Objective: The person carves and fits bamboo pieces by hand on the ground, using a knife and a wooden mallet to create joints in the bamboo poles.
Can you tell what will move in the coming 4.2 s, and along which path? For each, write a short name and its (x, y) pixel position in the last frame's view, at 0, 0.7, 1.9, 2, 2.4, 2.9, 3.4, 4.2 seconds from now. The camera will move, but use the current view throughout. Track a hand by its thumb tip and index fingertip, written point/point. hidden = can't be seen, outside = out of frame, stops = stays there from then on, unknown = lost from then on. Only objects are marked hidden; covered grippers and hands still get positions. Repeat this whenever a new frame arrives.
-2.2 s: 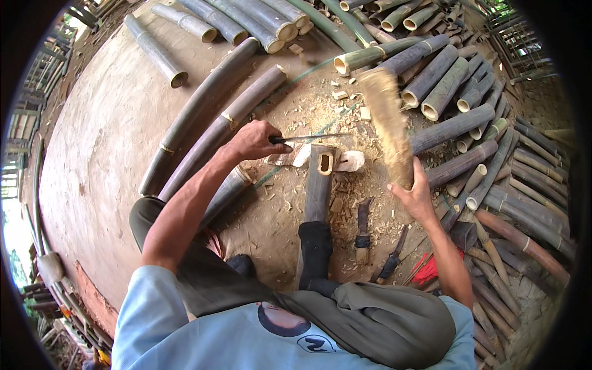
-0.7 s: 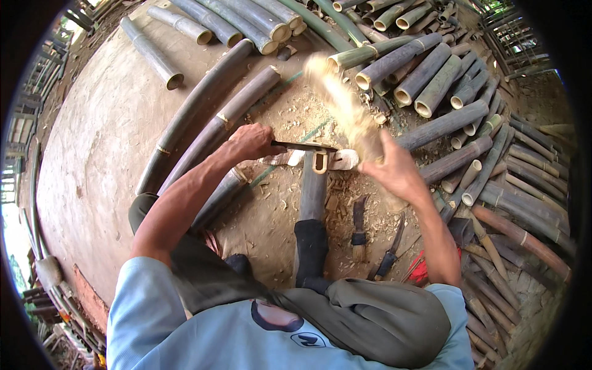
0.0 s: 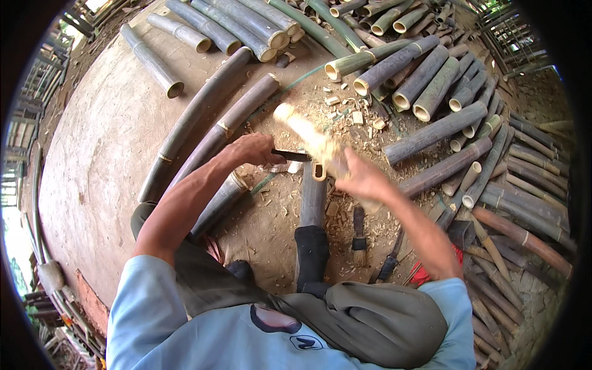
frayed wooden mallet: (324, 150) (379, 124) (338, 235) (339, 180) (322, 210) (340, 174) (381, 130) (338, 139)
long knife with black wrapped handle: (283, 154) (288, 180) (285, 180) (280, 176) (277, 178) (279, 174) (286, 154) (284, 155)
left hand: (285, 164)/(261, 160) (276, 182)/(269, 171) (261, 181)/(263, 177) (260, 179)/(262, 173) (256, 179)/(265, 163) (263, 171)/(269, 161) (285, 162)/(266, 159) (283, 164)/(261, 160)
right hand: (334, 175)/(345, 159) (374, 163)/(377, 130) (348, 198)/(346, 191) (362, 176)/(358, 166) (354, 197)/(350, 188) (370, 173)/(362, 154) (379, 165)/(389, 141) (353, 185)/(366, 148)

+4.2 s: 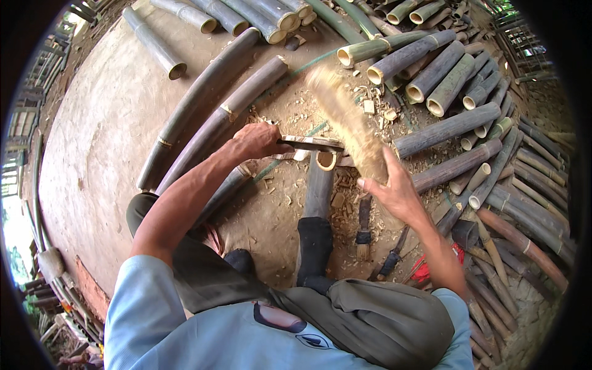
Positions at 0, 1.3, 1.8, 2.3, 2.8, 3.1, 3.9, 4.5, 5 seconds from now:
frayed wooden mallet: (354, 131) (387, 207) (383, 216) stops
long knife with black wrapped handle: (292, 142) (272, 116) stops
short carving knife with wooden handle: (364, 228) (364, 228) (364, 228) (364, 228) (364, 228) (364, 228) (372, 225) (345, 178) (369, 167)
left hand: (291, 151)/(268, 146) (264, 129)/(260, 114) (289, 165)/(298, 134) (286, 154)/(300, 134) (284, 157)/(299, 130) (297, 156)/(285, 135) unknown
right hand: (364, 179)/(379, 142) (380, 241)/(396, 231) (317, 292)/(320, 290) (301, 253)/(303, 252) (327, 287)/(331, 282) (368, 238)/(379, 231) (372, 218)/(371, 209) (351, 193)/(348, 185) (358, 170)/(360, 159)

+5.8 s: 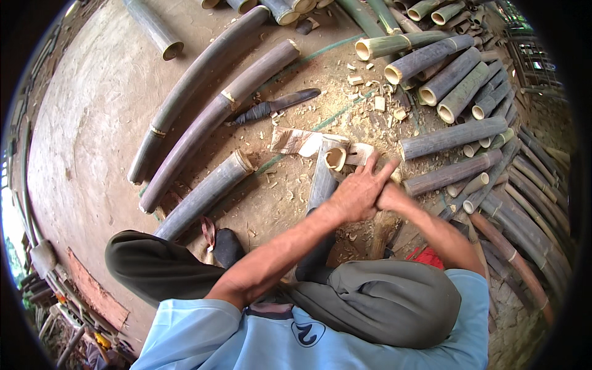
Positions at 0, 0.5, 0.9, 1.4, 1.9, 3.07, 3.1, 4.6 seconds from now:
short carving knife with wooden handle: (372, 169) (303, 197) (291, 191) (303, 185) (325, 211) (313, 168) (304, 173) (318, 206)
left hand: (366, 205)/(396, 167) (276, 213)/(272, 194) (268, 210)/(267, 193) (273, 182)/(272, 177) (328, 238)/(309, 221) (292, 173)/(291, 173) (280, 178)/(279, 178) (311, 234)/(295, 229)
right hand: (357, 175)/(356, 167) (326, 175)/(308, 185) (321, 175)/(306, 181) (324, 178)/(308, 179) (332, 188)/(327, 197) (326, 163)/(320, 160) (323, 165)/(315, 162) (324, 184)/(323, 191)

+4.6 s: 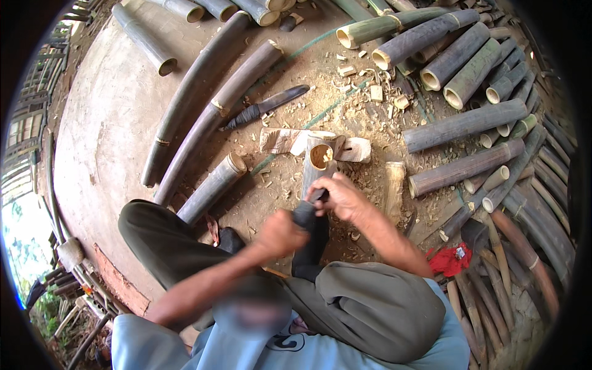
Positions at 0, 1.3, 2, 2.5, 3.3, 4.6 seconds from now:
short carving knife with wooden handle: (311, 203) (348, 176) (357, 156) (357, 120) (337, 210) (360, 194)
left hand: (300, 233)/(287, 227) (362, 220)/(395, 204) (368, 184)/(394, 155) (353, 134)/(340, 90) (333, 217)/(365, 202) (191, 137)/(176, 123)
right hand: (312, 181)/(312, 189) (354, 187)/(349, 187) (364, 150)/(366, 147) (344, 133)/(344, 122) (334, 198)/(331, 190) (353, 203)/(362, 193)

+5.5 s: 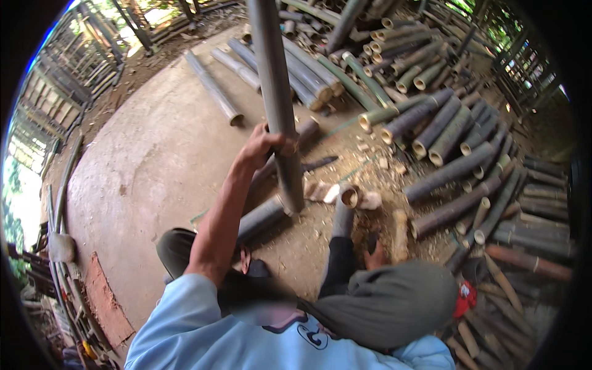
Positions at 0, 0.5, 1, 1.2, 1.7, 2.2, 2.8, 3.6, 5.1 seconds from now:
short carving knife with wooden handle: (373, 244) (380, 244) (373, 242) (371, 243) (372, 244) (373, 244) (374, 246) (376, 250) (379, 197)
long dark grey bamboo pole: (276, 102) (401, 148) (416, 168) (403, 159) (407, 165) (408, 166) (322, 118) (246, 151) (242, 144)
long purplish bamboo pole: (266, 171) (266, 171) (266, 171) (266, 171) (266, 171) (266, 171) (266, 171) (271, 164) (286, 142)
left hand: (286, 142)/(294, 131) (388, 191)/(391, 174) (379, 203)/(399, 179) (373, 197)/(389, 173) (378, 201)/(394, 177) (381, 203)/(390, 181) (331, 145)/(317, 123) (253, 182)/(242, 165) (385, 199)/(396, 173)
right hand: (363, 251)/(375, 242) (373, 248)/(382, 242) (366, 248)/(376, 242) (362, 249)/(372, 242) (365, 250)/(374, 243) (364, 250)/(375, 243) (367, 250)/(375, 246) (368, 255)/(377, 250) (382, 198)/(385, 195)

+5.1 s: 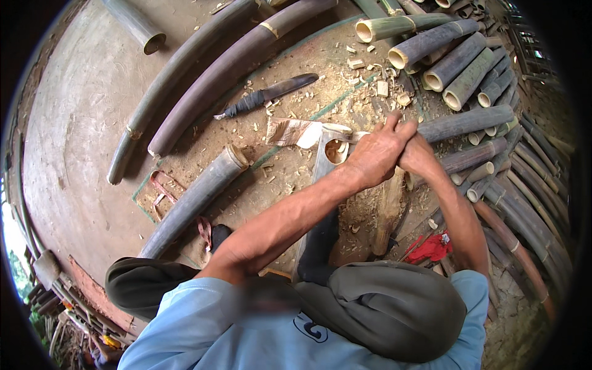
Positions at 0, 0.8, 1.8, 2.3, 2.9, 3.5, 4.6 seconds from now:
short carving knife with wooden handle: (379, 146) (357, 178) (317, 184) (342, 200) (317, 169) (294, 147) (336, 151)
left hand: (389, 155)/(411, 125) (378, 199)/(409, 149) (282, 198)/(279, 184) (349, 235)/(326, 228) (295, 193)/(284, 177) (259, 159)/(253, 147) (312, 143)/(310, 144)
right hand: (382, 147)/(385, 138) (376, 189)/(371, 172) (329, 170)/(309, 175) (340, 170)/(335, 187) (328, 152)/(315, 157) (312, 139)/(295, 145) (337, 145)/(320, 141)

